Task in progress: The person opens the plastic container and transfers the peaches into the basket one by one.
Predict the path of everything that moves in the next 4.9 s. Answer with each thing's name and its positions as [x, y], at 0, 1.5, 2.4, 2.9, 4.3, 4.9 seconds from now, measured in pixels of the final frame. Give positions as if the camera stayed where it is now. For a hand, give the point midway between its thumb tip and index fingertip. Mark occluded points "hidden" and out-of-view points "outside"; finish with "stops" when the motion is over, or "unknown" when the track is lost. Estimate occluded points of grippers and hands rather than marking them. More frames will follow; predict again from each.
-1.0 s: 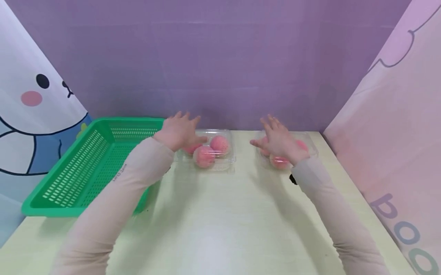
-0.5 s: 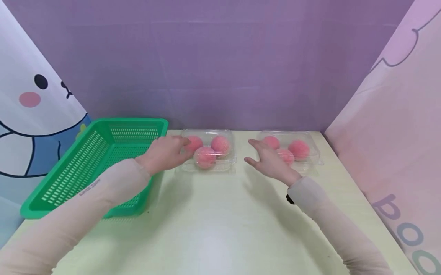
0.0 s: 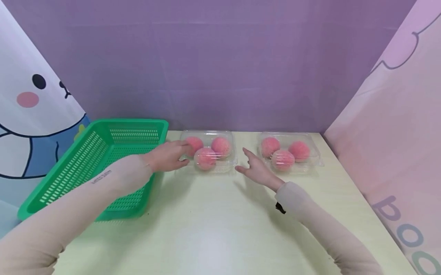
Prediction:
left hand: [190, 160] [188, 155] [185, 153] [183, 153] [220, 153] [219, 154]
right hand: [238, 157] [229, 155] [229, 155] unknown

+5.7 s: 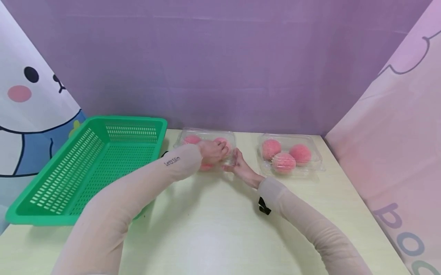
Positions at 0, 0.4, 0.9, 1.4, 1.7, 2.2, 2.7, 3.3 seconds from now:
left hand: [218, 155] [216, 155] [210, 153] [224, 145] [224, 143] [222, 141] [195, 137] [185, 122]

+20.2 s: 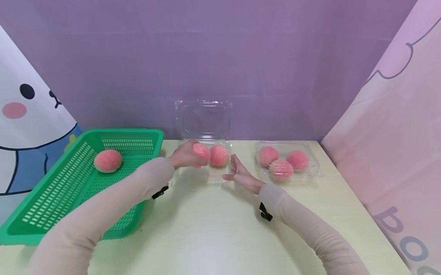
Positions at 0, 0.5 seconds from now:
pink peach: [200, 154] [191, 149]

